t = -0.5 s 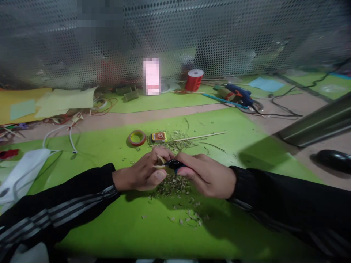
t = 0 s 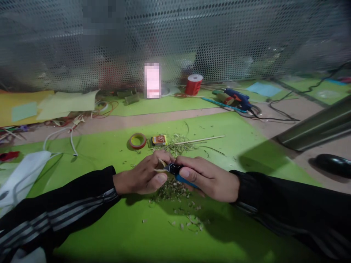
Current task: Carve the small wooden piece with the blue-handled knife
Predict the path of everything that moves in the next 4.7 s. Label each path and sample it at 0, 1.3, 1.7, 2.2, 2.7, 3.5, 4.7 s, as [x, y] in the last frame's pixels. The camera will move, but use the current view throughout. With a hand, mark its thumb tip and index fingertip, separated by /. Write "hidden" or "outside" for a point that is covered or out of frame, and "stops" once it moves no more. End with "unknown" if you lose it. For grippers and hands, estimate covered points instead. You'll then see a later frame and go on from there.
small hollow wooden piece: [162, 167] [164, 173] stops
blue-handled knife: [180, 174] [184, 180] stops
left hand: [165, 176]/[170, 167] [182, 198]/[169, 172] [180, 195]/[168, 172] [180, 196]/[169, 174] [183, 198]/[167, 175] [184, 196]/[165, 174] [183, 195]/[164, 176]
right hand: [178, 172]/[185, 181] [177, 191]/[187, 181] stops

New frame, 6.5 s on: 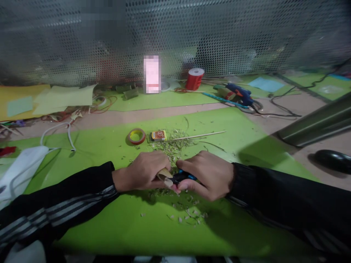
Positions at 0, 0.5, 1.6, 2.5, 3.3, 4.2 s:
small hollow wooden piece: [165, 176] [167, 174] [162, 176] [160, 168] [157, 175] [158, 169]
blue-handled knife: [185, 175] [184, 170] [198, 171] [183, 167] [178, 177] [179, 170]
left hand: [178, 191]/[165, 176] [180, 184]/[166, 174] [175, 192]/[165, 175] [167, 180]/[163, 168] [164, 187]/[160, 170] [167, 176]/[161, 166]
right hand: [176, 186]/[182, 177] [174, 178]/[181, 170] [192, 182]/[193, 178] [179, 175]/[177, 164] [173, 187]/[174, 178] [176, 179]/[182, 178]

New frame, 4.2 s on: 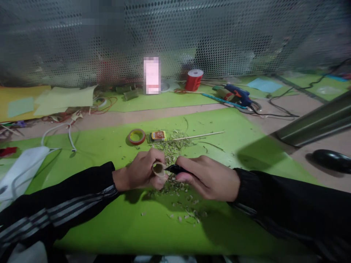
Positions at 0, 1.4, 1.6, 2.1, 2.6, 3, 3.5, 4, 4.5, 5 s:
small hollow wooden piece: [158, 169] [162, 172] [162, 172] [162, 175] [165, 176] [165, 179] [166, 178] [166, 185] [166, 176] [166, 169]
blue-handled knife: [179, 169] [181, 169] [180, 172] [180, 175] [186, 176] [184, 179] [186, 175] [185, 181] [194, 173] [194, 174]
left hand: [167, 175]/[161, 166] [174, 182]/[166, 168] [174, 182]/[166, 168] [172, 188]/[169, 169] [174, 206]/[173, 170] [176, 205]/[174, 174] [176, 196]/[173, 176] [177, 199]/[168, 185] [177, 187]/[175, 174] [179, 190]/[171, 166]
right hand: [176, 178]/[182, 177] [179, 175]/[182, 173] [178, 175]/[179, 174] [175, 183]/[176, 175] [171, 182]/[175, 169] [169, 188]/[179, 177] [171, 183]/[182, 176] [174, 190]/[186, 183] [179, 175]/[190, 174] [180, 171]/[177, 167]

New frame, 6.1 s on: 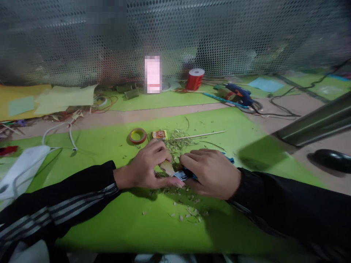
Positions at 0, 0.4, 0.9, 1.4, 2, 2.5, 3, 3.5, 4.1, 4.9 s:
blue-handled knife: [189, 174] [186, 174] [184, 171] [184, 171] [182, 170] [184, 174] [183, 171] [184, 173] [183, 171] [186, 172]
left hand: [186, 191]/[167, 167] [185, 189]/[165, 169] [185, 189]/[163, 164] [186, 187]/[163, 164] [186, 183]/[164, 168] [185, 183]/[164, 166] [184, 181]/[164, 170] stops
right hand: [182, 174]/[185, 170] [179, 175]/[182, 171] [176, 173]/[180, 169] [178, 174]/[182, 169] [173, 173]/[179, 167] [173, 176]/[181, 171] [173, 173]/[178, 167] [172, 175]/[180, 172] [174, 173]/[177, 167] [172, 173]/[180, 170]

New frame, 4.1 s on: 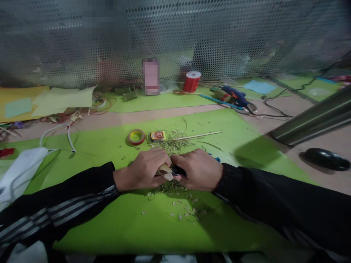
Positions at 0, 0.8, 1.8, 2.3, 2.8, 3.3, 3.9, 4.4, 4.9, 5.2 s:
small hollow wooden piece: [166, 172] [162, 166] [166, 177] [164, 173] [165, 177] [164, 173] [165, 173] [167, 167] [166, 172] [164, 164]
blue-handled knife: [181, 171] [184, 171] [182, 174] [184, 175] [183, 174] [183, 175] [180, 171] [180, 167] [181, 171] [189, 164]
left hand: [181, 178]/[165, 171] [180, 179]/[164, 166] [181, 186]/[164, 174] [182, 186]/[163, 171] [178, 187]/[163, 174] [181, 189]/[162, 172] [177, 178]/[164, 174] [180, 171]/[166, 168] [181, 177]/[167, 171] [176, 172]/[169, 162]
right hand: [172, 172]/[175, 167] [171, 173]/[179, 169] [172, 176]/[176, 172] [172, 179]/[177, 174] [172, 177]/[174, 171] [172, 179]/[176, 173] [173, 174]/[173, 168] [175, 169]/[177, 163] [174, 174]/[177, 167] [180, 167]/[179, 159]

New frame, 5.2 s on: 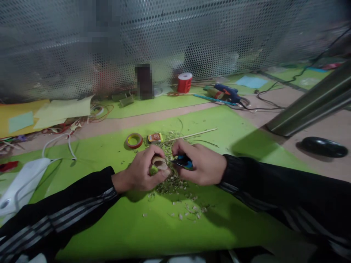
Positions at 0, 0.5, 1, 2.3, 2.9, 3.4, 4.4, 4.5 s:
small hollow wooden piece: [159, 164] [159, 164] [159, 165] [160, 174] [161, 175] [162, 176] [162, 168] [161, 165]
blue-handled knife: [184, 162] [183, 158] [178, 162] [179, 171] [180, 172] [182, 171] [189, 162] [188, 161]
left hand: [171, 171]/[164, 162] [162, 169]/[161, 165] [164, 170]/[162, 165] [168, 202]/[169, 167] [172, 197]/[166, 170] [170, 186]/[170, 173] [171, 182]/[173, 166] [169, 177]/[172, 161]
right hand: [176, 166]/[175, 159] [173, 168]/[172, 159] [172, 169]/[174, 162] [167, 179]/[168, 171] [168, 175]/[178, 168] [169, 173]/[180, 173] [175, 164]/[190, 168] [175, 164]/[189, 167]

